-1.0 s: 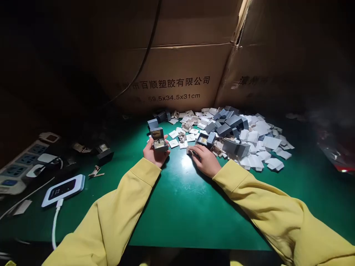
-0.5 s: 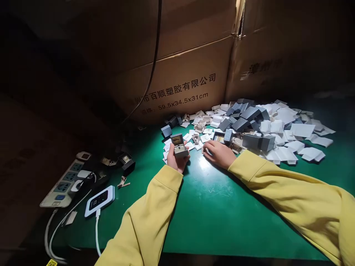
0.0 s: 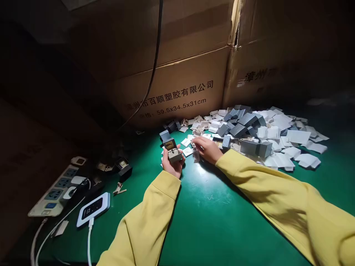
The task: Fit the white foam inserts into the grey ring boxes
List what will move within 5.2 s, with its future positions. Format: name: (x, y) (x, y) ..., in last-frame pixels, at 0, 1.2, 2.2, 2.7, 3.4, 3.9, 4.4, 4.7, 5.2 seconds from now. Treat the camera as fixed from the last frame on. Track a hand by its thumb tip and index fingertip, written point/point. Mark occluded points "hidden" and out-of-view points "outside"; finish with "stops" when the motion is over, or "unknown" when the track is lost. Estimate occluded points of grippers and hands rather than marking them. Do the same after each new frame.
grey hinged ring box: (173, 151) hidden (186, 152) (193, 156) stops
white box liner insert: (195, 144) (195, 148) (196, 152) (196, 157) (194, 160) (195, 159) hidden hidden hidden
right hand: (196, 145)/(191, 144) (192, 147)/(189, 142) (203, 150)/(198, 148) (202, 152)/(200, 152) (197, 153)/(195, 154) (198, 151)/(196, 152) (193, 156)/(195, 156) (195, 153)/(197, 155) (194, 155)/(196, 157)

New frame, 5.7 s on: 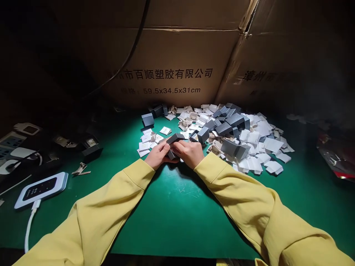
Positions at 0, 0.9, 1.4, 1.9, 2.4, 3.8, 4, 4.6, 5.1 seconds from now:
grey hinged ring box: (173, 146) (174, 144) (164, 141) (164, 140) (166, 141) (162, 140) (162, 139) (172, 146) (173, 147)
left hand: (172, 144)/(175, 137) (172, 142)/(175, 138) (156, 138)/(160, 131) (157, 137)/(164, 132) (159, 139)/(167, 133) (154, 138)/(165, 135) (153, 137)/(165, 135) (167, 141)/(172, 138) (170, 142)/(173, 142)
right hand: (172, 147)/(176, 148) (173, 147)/(178, 147) (185, 140)/(180, 133) (175, 143)/(181, 141) (177, 145)/(176, 137) (183, 140)/(181, 140) (183, 139)/(181, 141) (181, 141)/(177, 140) (181, 141)/(176, 141)

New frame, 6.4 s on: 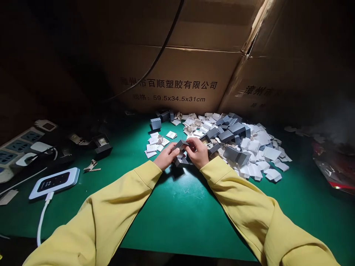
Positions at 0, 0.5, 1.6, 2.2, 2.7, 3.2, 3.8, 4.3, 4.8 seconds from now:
grey hinged ring box: (181, 152) (176, 148) (167, 148) (165, 147) (169, 151) (168, 150) (173, 153) (175, 162) (171, 160)
white box liner insert: (185, 143) hidden (169, 142) (166, 140) (171, 144) (171, 144) hidden hidden hidden
white foam ring cushion: hidden (192, 125) (186, 144) (182, 143) (185, 147) stops
left hand: (181, 149)/(183, 146) (176, 144)/(178, 143) (169, 142)/(176, 144) (166, 140)/(170, 140) (173, 144)/(176, 145) (172, 143)/(177, 145) (177, 150)/(177, 142) (179, 157)/(183, 148) (175, 157)/(181, 150)
right hand: (186, 145)/(186, 143) (190, 124)/(190, 125) (186, 145)/(184, 144) (191, 148)/(189, 133) (188, 151)/(185, 137) (186, 154)/(183, 141) stops

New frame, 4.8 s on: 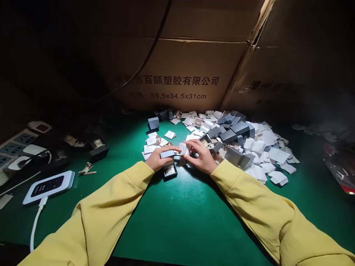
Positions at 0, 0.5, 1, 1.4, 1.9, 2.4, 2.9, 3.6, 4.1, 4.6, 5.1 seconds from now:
grey hinged ring box: (169, 163) (169, 162) (169, 163) (169, 160) (167, 155) stops
white foam ring cushion: (183, 149) (181, 150) (183, 150) (182, 149) (184, 148) (184, 147) (177, 152) stops
left hand: (173, 159)/(180, 152) (173, 157)/(178, 151) (173, 158)/(180, 152) (172, 153)/(173, 149) (171, 158)/(170, 146) (173, 163)/(171, 139) (175, 164)/(173, 146) stops
right hand: (185, 155)/(182, 144) (185, 156)/(182, 147) (185, 156)/(182, 146) (186, 155)/(183, 145) (187, 154)/(184, 144) (186, 153)/(184, 140) (179, 158)/(178, 146) (180, 161)/(180, 154) (181, 164)/(178, 159) (182, 164)/(177, 162) (182, 162)/(179, 156)

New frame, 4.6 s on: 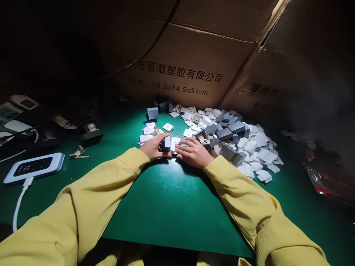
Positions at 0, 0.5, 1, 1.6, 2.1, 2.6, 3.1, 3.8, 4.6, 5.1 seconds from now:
grey hinged ring box: (166, 145) (165, 145) (167, 145) (167, 144) (167, 144) (168, 145) (167, 144) (167, 145) (171, 149) (174, 144)
white foam ring cushion: (174, 146) (174, 146) (174, 145) (175, 145) (173, 146) (176, 148) (174, 146) (174, 147) (180, 153) (181, 151)
left hand: (172, 156)/(172, 137) (170, 155)/(172, 137) (171, 155)/(173, 134) (170, 153)/(172, 130) (169, 153)/(173, 131) (170, 153)/(173, 131) (169, 153)/(173, 131) (170, 154)/(173, 133) (173, 158)/(178, 135) (179, 151)/(178, 141)
right hand: (178, 156)/(173, 154) (178, 154)/(176, 148) (173, 154)/(173, 143) (175, 151)/(174, 147) (174, 154)/(172, 150) (173, 154)/(171, 150) (174, 152)/(174, 152) (177, 157)/(169, 151) (185, 150)/(182, 147) (182, 148)/(179, 145)

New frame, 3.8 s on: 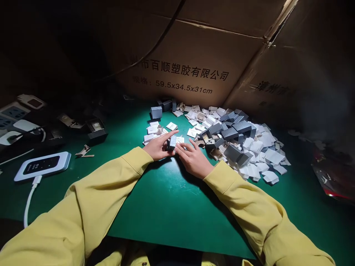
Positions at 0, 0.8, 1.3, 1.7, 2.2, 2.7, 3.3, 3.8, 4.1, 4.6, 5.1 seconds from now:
grey hinged ring box: (171, 144) (175, 149) (178, 144) (179, 148) (178, 153) (180, 154) (180, 154) (178, 152) (177, 153) (181, 156) (186, 155)
white foam ring cushion: (178, 146) (184, 153) (185, 151) (183, 157) (177, 160) (180, 160) (181, 160) (180, 157) (178, 159) (182, 161) (189, 164)
left hand: (175, 154)/(178, 132) (178, 157)/(183, 135) (183, 150)/(182, 141) (184, 153)/(183, 144) (179, 149)/(182, 147) (180, 151)/(182, 151) (180, 148)/(181, 140) (178, 145)/(179, 140) (181, 150)/(180, 143) (180, 155)/(183, 148) (185, 159)/(191, 143)
right hand: (182, 156)/(173, 150) (190, 150)/(186, 146) (186, 148)/(184, 144) (184, 150)/(188, 154) (183, 153)/(184, 155) (182, 152)/(189, 157) (182, 152)/(187, 156) (181, 147)/(186, 156) (181, 150)/(186, 156) (184, 152)/(186, 154) (189, 151)/(191, 147)

